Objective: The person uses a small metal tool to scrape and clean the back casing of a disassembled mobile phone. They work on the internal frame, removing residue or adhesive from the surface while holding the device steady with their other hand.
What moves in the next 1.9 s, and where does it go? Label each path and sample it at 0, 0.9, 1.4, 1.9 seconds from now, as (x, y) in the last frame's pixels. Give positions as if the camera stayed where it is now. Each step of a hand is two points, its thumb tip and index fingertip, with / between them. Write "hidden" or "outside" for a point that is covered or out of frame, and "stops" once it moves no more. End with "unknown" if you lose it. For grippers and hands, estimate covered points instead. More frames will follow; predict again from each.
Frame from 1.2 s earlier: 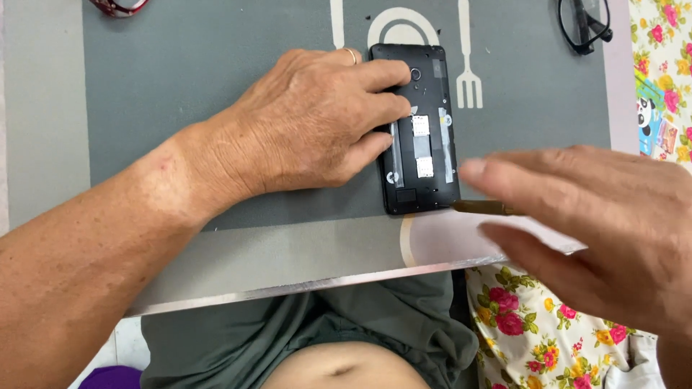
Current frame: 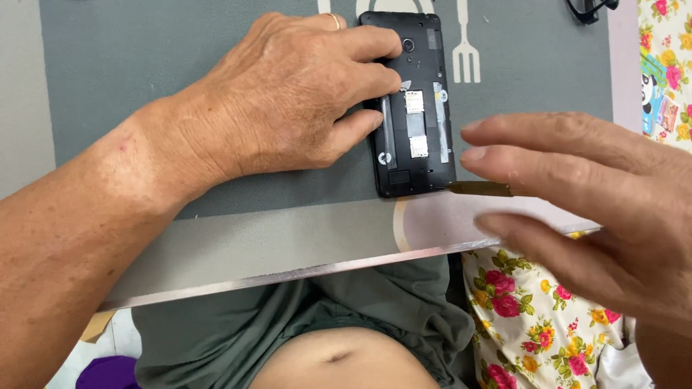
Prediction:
small brass-colored screwdriver: (495, 189) (505, 190) (490, 196) (535, 195)
right hand: (492, 217)/(470, 159) (505, 204)/(488, 136) (505, 188)/(480, 149) (477, 172)/(489, 118)

